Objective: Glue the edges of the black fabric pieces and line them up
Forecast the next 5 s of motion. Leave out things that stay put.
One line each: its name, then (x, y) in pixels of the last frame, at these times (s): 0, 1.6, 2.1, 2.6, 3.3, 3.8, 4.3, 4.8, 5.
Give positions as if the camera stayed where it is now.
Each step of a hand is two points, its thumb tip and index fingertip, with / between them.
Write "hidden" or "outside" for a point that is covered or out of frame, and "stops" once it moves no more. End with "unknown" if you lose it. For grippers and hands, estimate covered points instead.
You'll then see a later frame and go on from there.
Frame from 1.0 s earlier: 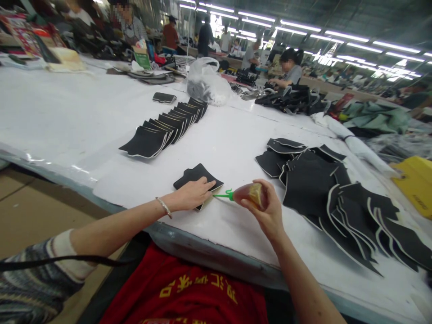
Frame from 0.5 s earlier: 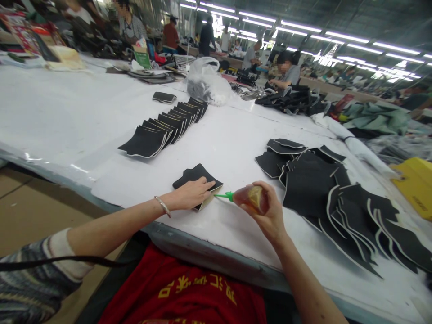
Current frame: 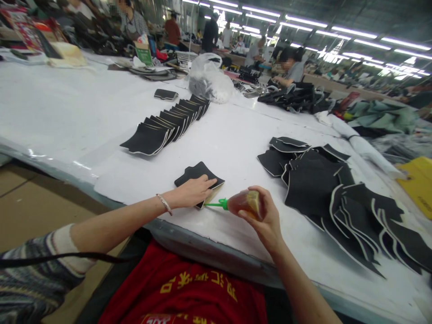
glue bottle with green nozzle: (244, 203) (301, 196) (321, 200) (350, 207) (373, 217) (334, 203) (294, 196) (292, 196) (282, 195)
small black fabric piece: (199, 180) (204, 188) (131, 143) (133, 148) stops
small black fabric piece: (272, 162) (272, 162) (272, 162) (272, 162) (276, 161) (208, 186) (204, 182) (203, 178) (204, 178)
left hand: (208, 192)/(206, 196) (195, 177)/(190, 174) (120, 152)/(109, 149) (125, 152)/(115, 153) (270, 170)/(272, 169) (202, 206)/(208, 198) (210, 199)/(209, 192) (212, 193)/(209, 192) (212, 189)/(210, 192)
right hand: (240, 207)/(251, 188) (302, 194)/(285, 184) unknown

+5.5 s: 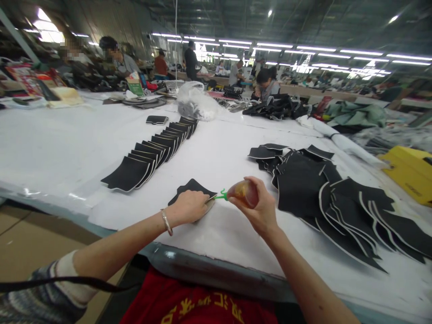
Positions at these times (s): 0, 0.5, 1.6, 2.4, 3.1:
right hand: (231, 197)/(244, 179) (234, 192)/(246, 178) (232, 199)/(239, 187) (235, 200)/(242, 186) (239, 193)/(250, 181)

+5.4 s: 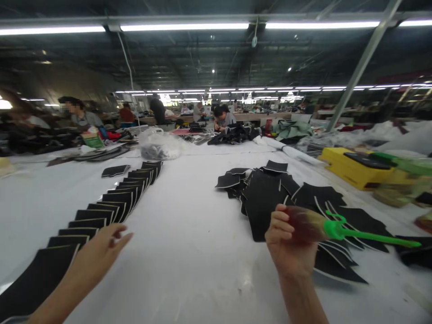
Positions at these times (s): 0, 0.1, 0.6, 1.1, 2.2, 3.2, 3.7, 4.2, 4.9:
glue bottle with green nozzle: (307, 225) (314, 226) (313, 225) (281, 220) (270, 221) (208, 232) (201, 235) (206, 228) (205, 238)
small black fabric piece: (227, 181) (227, 181) (230, 183) (177, 258) (174, 259) (164, 248) stops
left hand: (128, 234)/(125, 233) (179, 215)/(178, 208) (217, 190)/(222, 192) (161, 297)/(169, 287) (173, 289)/(181, 275) (177, 248)/(186, 237) (177, 253)/(186, 239) (175, 255)/(184, 242) (174, 256)/(182, 241)
right hand: (303, 221)/(285, 206) (305, 223)/(289, 207) (306, 222)/(290, 207) (293, 220)/(265, 208) (285, 212)/(255, 213) (196, 240)/(208, 215) (189, 241)/(198, 217) (196, 235)/(205, 214) (197, 246)/(205, 224)

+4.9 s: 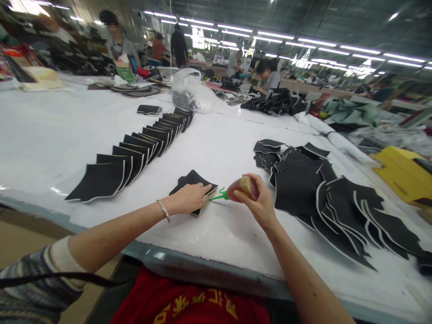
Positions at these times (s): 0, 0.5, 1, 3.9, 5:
glue bottle with green nozzle: (242, 190) (236, 201) (237, 199) (301, 192) (388, 212)
small black fabric piece: (193, 188) (193, 189) (194, 188) (86, 188) (86, 188)
left hand: (205, 195)/(211, 187) (206, 196)/(211, 187) (207, 196)/(212, 187) (54, 199)/(40, 205) (287, 196)/(284, 184)
right hand: (235, 193)/(242, 179) (232, 203)/(238, 186) (232, 202)/(237, 186) (309, 196)/(286, 180) (406, 218)/(385, 200)

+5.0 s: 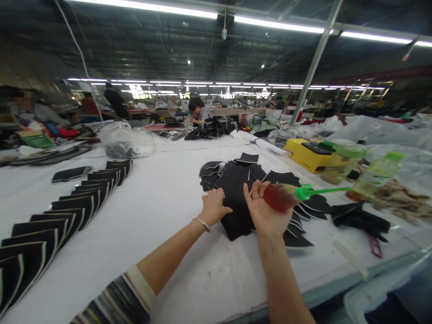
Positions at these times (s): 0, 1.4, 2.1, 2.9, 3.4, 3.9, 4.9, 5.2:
glue bottle with green nozzle: (281, 196) (218, 210) (205, 218) (168, 233) (173, 227) (177, 225) (171, 245) (176, 241)
small black fabric piece: hidden (133, 254) (124, 253) (120, 255) hidden hidden hidden (120, 258)
left hand: (230, 210)/(224, 201) (145, 278)/(148, 268) (145, 257)/(149, 255) (147, 256)/(152, 256) unknown
right hand: (291, 196)/(276, 188) (223, 201)/(221, 199) (205, 213)/(209, 205) (156, 242)/(165, 216) (162, 236)/(172, 213) (166, 233)/(178, 214) (162, 255)/(173, 230) (168, 250)/(178, 225)

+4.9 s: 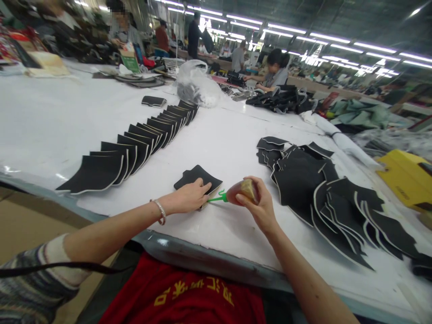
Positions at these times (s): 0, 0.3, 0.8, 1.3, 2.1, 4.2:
glue bottle with green nozzle: (242, 193) (245, 192) (244, 194) (250, 188) (254, 190) (345, 190)
small black fabric piece: hidden (198, 181) (198, 181) (199, 180) (200, 181) (214, 110)
right hand: (236, 196)/(244, 182) (240, 195)/(248, 181) (239, 197)/(246, 183) (244, 190)/(253, 177) (249, 190)/(257, 180) (334, 189)/(327, 179)

